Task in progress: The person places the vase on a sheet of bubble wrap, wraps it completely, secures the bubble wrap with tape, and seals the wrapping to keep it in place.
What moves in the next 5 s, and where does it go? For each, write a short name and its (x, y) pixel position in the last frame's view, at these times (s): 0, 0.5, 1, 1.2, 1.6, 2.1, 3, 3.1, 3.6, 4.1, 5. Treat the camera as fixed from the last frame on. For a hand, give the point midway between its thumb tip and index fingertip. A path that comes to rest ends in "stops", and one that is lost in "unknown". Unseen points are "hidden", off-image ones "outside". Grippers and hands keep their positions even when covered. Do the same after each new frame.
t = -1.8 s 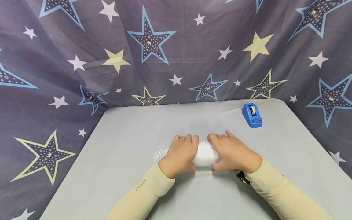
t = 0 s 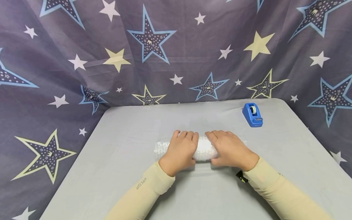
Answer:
white vase in bubble wrap: (201, 149) (201, 147) (200, 146) (200, 145) (201, 143) (201, 141) (201, 137) (201, 137) (201, 134) (202, 133) (202, 137)
left hand: (190, 147) (189, 148) (190, 145) (189, 145) (186, 144) (186, 142) (187, 136) (186, 135) (187, 132) (185, 130) (187, 135)
right hand: (204, 145) (204, 146) (205, 143) (205, 143) (205, 142) (207, 138) (208, 135) (207, 135) (207, 134) (208, 135) (211, 135)

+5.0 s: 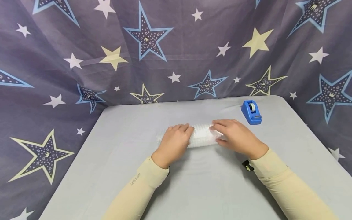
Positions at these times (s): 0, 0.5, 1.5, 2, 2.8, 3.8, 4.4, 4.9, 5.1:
right hand: (209, 134) (208, 128) (245, 115) (252, 113) (251, 112) (253, 116) (254, 120) (253, 123) (252, 120)

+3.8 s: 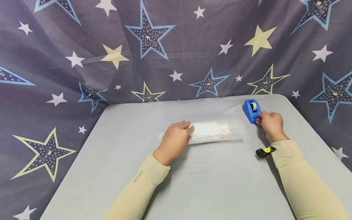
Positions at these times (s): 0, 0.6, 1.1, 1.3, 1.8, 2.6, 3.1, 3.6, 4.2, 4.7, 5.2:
strip of clear tape: hidden (258, 121) (257, 124) (258, 117) (209, 119) (203, 128) (202, 128) (203, 127) (203, 129) (202, 130) (204, 133)
right hand: (255, 115) (256, 119) (255, 122) (254, 119) (206, 120) (199, 130) (199, 131) (199, 131) (200, 133) (203, 136) (206, 139)

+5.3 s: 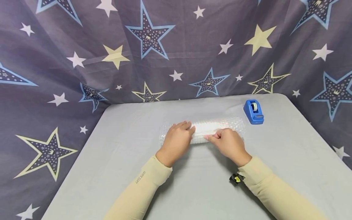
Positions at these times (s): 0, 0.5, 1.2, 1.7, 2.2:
white vase in bubble wrap: (203, 133) (203, 132) (202, 132) (197, 134) (202, 141)
left hand: (188, 132) (188, 130) (181, 125) (182, 135) (193, 144)
right hand: (207, 141) (200, 145) (201, 135) (202, 130) (199, 130)

